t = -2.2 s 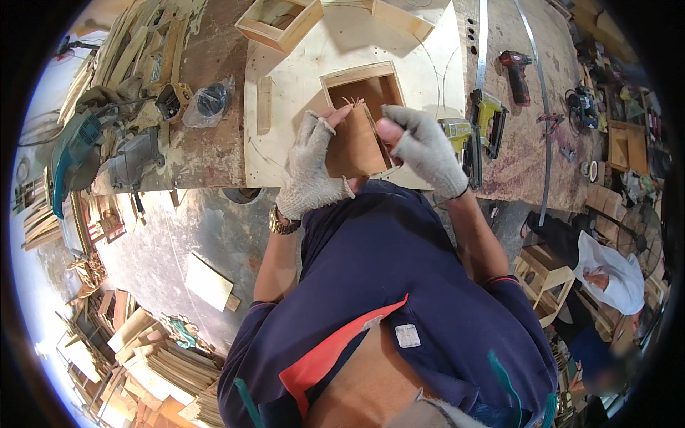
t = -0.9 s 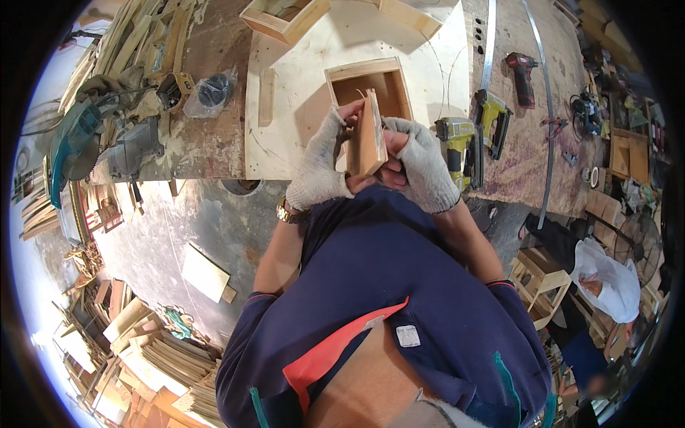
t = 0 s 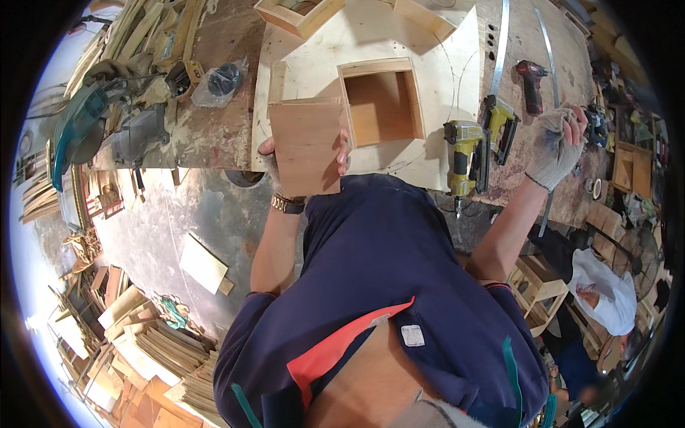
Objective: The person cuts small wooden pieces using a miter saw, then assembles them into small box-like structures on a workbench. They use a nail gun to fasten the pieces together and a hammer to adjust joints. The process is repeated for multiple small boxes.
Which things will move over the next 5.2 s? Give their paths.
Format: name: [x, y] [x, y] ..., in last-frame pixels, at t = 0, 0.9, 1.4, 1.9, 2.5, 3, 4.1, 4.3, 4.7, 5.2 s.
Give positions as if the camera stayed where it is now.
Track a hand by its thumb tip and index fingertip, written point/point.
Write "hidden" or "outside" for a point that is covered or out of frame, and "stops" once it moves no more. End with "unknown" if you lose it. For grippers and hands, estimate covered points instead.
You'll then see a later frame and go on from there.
rectangular plywood panel: [306, 147] [337, 147] [294, 136] [360, 165] [362, 162] [378, 111] [412, 118] [377, 154] [354, 162] [345, 160]
left hand: [257, 146]/[338, 117] [298, 128]/[364, 122] [276, 126]/[312, 99] [335, 135]/[385, 137] [335, 135]/[382, 129] [367, 124]/[370, 112] [372, 142]/[347, 107] [382, 159]/[353, 124] [325, 151]/[329, 147] [313, 151]/[324, 149]
right hand: [585, 119]/[579, 100] [387, 121]/[399, 127] [549, 121]/[545, 113] [412, 100]/[400, 110] [426, 103]/[401, 105] [424, 124]/[409, 122] [436, 131]/[413, 133] [407, 151]/[402, 160] [391, 166]/[386, 138] [377, 166]/[366, 150]

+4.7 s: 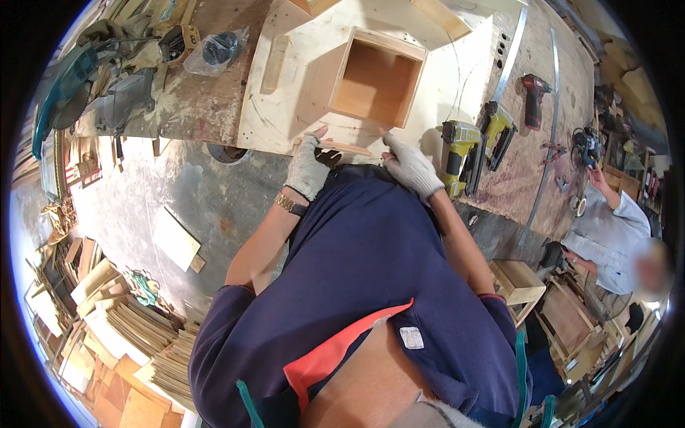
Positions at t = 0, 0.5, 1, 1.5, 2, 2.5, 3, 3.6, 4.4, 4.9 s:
rectangular plywood panel: [347, 148] [338, 144] [380, 115] [378, 115] [380, 115] [378, 110] [375, 114] [372, 116] [361, 120] [368, 112]
left hand: [318, 133]/[322, 129] [305, 131]/[317, 130] [375, 110]/[355, 104] [377, 108]/[362, 104] [378, 108]/[367, 105] [381, 102]/[371, 103] [377, 103]/[370, 109] [370, 107]/[364, 116] [373, 133]/[376, 117] [392, 121]/[388, 110]
right hand: [384, 156]/[382, 127] [371, 155]/[361, 137] [409, 132]/[410, 120] [407, 129]/[413, 119] [404, 131]/[404, 118] [403, 126]/[403, 115] [397, 126]/[399, 117] [394, 130]/[394, 123] [432, 132]/[441, 112] [458, 152]/[461, 142]

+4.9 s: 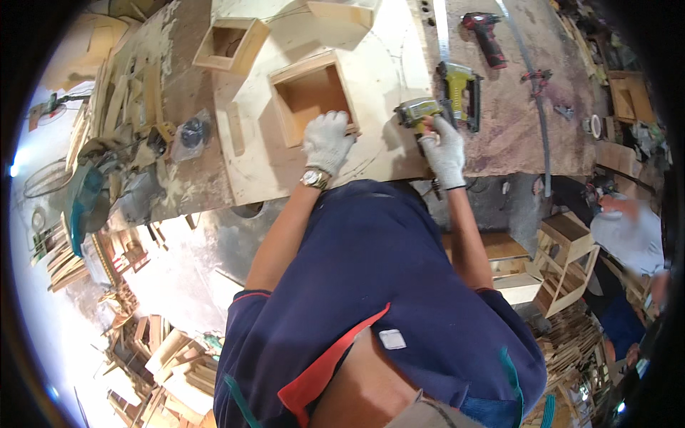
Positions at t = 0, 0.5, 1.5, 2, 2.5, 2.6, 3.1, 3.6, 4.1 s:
rectangular plywood panel: [324, 135] [325, 138] [333, 129] [341, 126] [333, 128] [331, 130] [330, 129] [344, 130] [338, 131]
red-handled pliers: [536, 79] [511, 87] [412, 126] [367, 148] [315, 163] [305, 168] [296, 161] [352, 154] [354, 148]
left hand: [350, 132]/[341, 125] [322, 139]/[322, 136] [336, 132]/[330, 126] [338, 125]/[338, 122] [360, 130]/[367, 103] [357, 126]/[365, 104] [353, 129]/[363, 107] [361, 131]/[352, 115] [351, 131]/[342, 119]
right hand: [425, 130]/[425, 118] [521, 69]/[532, 83] [413, 141]/[413, 139] [371, 166]/[379, 161] [335, 187]/[341, 170] [326, 185]/[333, 168] [318, 178]/[328, 163] [366, 167]/[375, 160] [364, 164]/[374, 159]

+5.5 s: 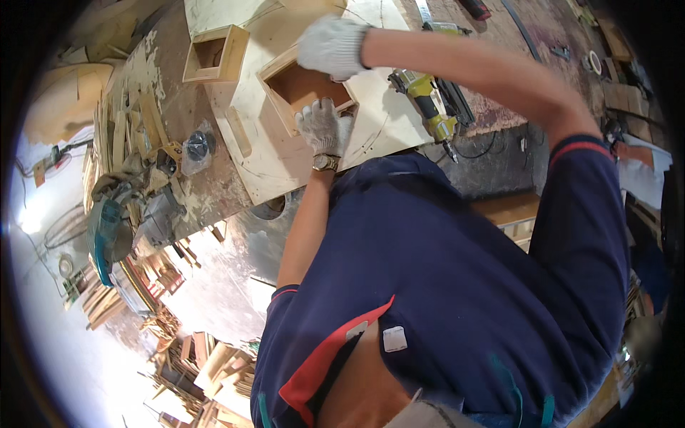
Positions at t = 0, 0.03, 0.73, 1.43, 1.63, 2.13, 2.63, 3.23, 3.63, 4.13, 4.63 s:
red-handled pliers: hidden hidden hidden [321, 89] [322, 82] [319, 84] [334, 89] [334, 93] [332, 93] [405, 33] [499, 71]
right hand: [342, 68]/[333, 59] [338, 70]/[327, 61] [327, 79]/[306, 68] [326, 76]/[306, 61] [325, 68]/[306, 53] [323, 70]/[307, 56] [326, 79]/[311, 68] [322, 81]/[309, 71] [323, 80]/[312, 70] [414, 55]/[421, 51] [488, 82]/[508, 84]

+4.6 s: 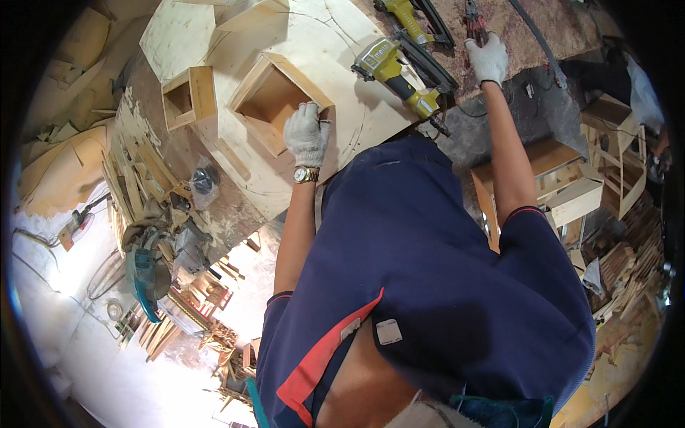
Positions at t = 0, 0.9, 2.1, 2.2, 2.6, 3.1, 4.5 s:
rectangular plywood panel: [307, 131] [310, 134] [308, 132] [307, 130] [319, 124] stops
red-handled pliers: [474, 24] [453, 43] [346, 129] [349, 129] [343, 132] [334, 130] [336, 127]
left hand: [324, 118]/[317, 110] [321, 112]/[317, 102] [316, 109]/[311, 99] [316, 108]/[310, 98] [328, 92]/[318, 90] stops
right hand: [466, 39]/[489, 35] [450, 64]/[453, 56] [357, 147]/[363, 135] [359, 149]/[364, 138] [348, 135]/[339, 140] [338, 130]/[329, 132] [336, 129]/[329, 130]

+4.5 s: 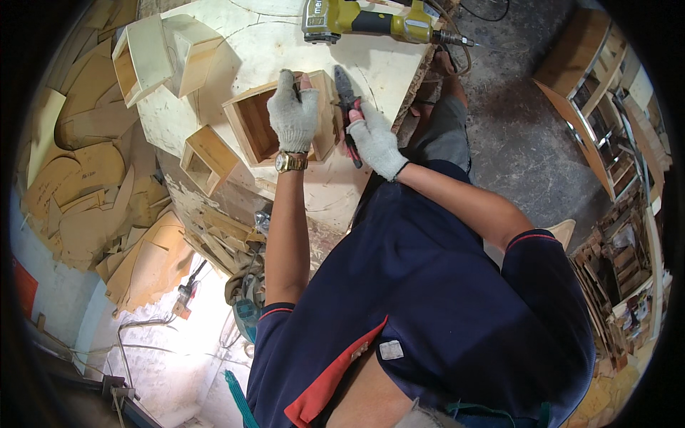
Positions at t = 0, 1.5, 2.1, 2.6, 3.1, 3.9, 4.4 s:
rectangular plywood panel: [323, 120] [324, 118] [333, 107] [334, 113] [335, 116] [338, 120] [338, 120]
open wooden box: [275, 119] [276, 122] [290, 121] [287, 117] [290, 119] [289, 125] [289, 125]
red-handled pliers: [348, 109] [365, 103] outside outside stops
yellow-green nail gun: [366, 20] [366, 20] [366, 20] [347, 7] outside [338, 22] [344, 26]
left hand: [308, 78]/[300, 83] [322, 80]/[300, 69] [331, 95]/[309, 100] [337, 96]/[323, 100] [339, 97]/[327, 106] [357, 96]/[326, 116] [354, 95]/[324, 116]
right hand: [348, 112]/[345, 115] [371, 110]/[369, 111] outside [374, 26]/outside outside [335, 18]/[345, 20] [340, 23]/[350, 27]

